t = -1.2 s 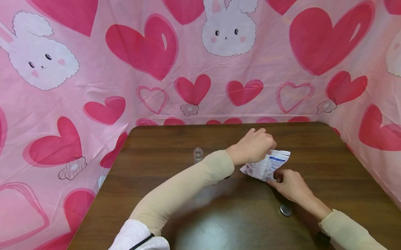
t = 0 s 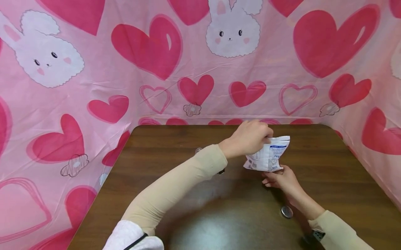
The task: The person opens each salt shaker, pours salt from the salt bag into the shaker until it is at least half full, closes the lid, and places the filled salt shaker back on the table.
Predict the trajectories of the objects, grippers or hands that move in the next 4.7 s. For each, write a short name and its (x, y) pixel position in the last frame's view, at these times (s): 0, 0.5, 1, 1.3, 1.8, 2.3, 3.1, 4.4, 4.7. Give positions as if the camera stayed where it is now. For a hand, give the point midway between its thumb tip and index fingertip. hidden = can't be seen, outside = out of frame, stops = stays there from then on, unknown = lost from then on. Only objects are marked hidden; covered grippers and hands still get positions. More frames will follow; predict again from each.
white and blue salt bag: (266, 154) (264, 147) (264, 146) (263, 146) (262, 146) (262, 145) (258, 146) (253, 141) (252, 140)
left hand: (271, 142) (270, 133) (271, 131) (271, 130) (270, 130) (270, 130) (264, 132) (249, 126) (248, 124)
right hand: (265, 172) (252, 165) (253, 166) (253, 166) (252, 165) (252, 160) (252, 157) (249, 153) (248, 152)

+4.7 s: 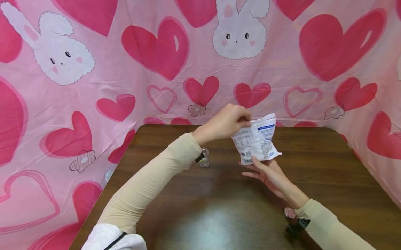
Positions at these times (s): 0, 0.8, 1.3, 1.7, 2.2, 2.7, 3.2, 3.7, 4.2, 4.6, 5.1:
white and blue salt bag: (256, 141) (252, 137) (247, 136) (245, 135) (242, 135) (241, 134) (240, 134) (239, 134) (237, 135) stops
left hand: (253, 124) (247, 120) (241, 120) (237, 120) (234, 120) (232, 122) (229, 122) (227, 124) (224, 126) stops
right hand: (252, 153) (247, 154) (245, 152) (242, 151) (241, 150) (239, 149) (240, 149) (240, 148) (239, 151) stops

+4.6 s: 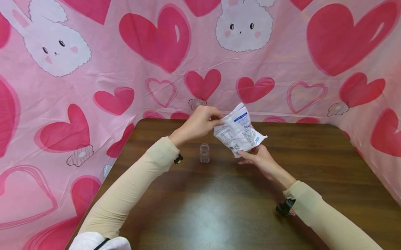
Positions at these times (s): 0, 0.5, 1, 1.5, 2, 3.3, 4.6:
white and blue salt bag: (239, 131) (238, 131) (235, 131) (234, 132) (232, 133) (228, 135) (226, 135)
left hand: (226, 122) (224, 122) (221, 124) (218, 125) (216, 126) (208, 132) (206, 134)

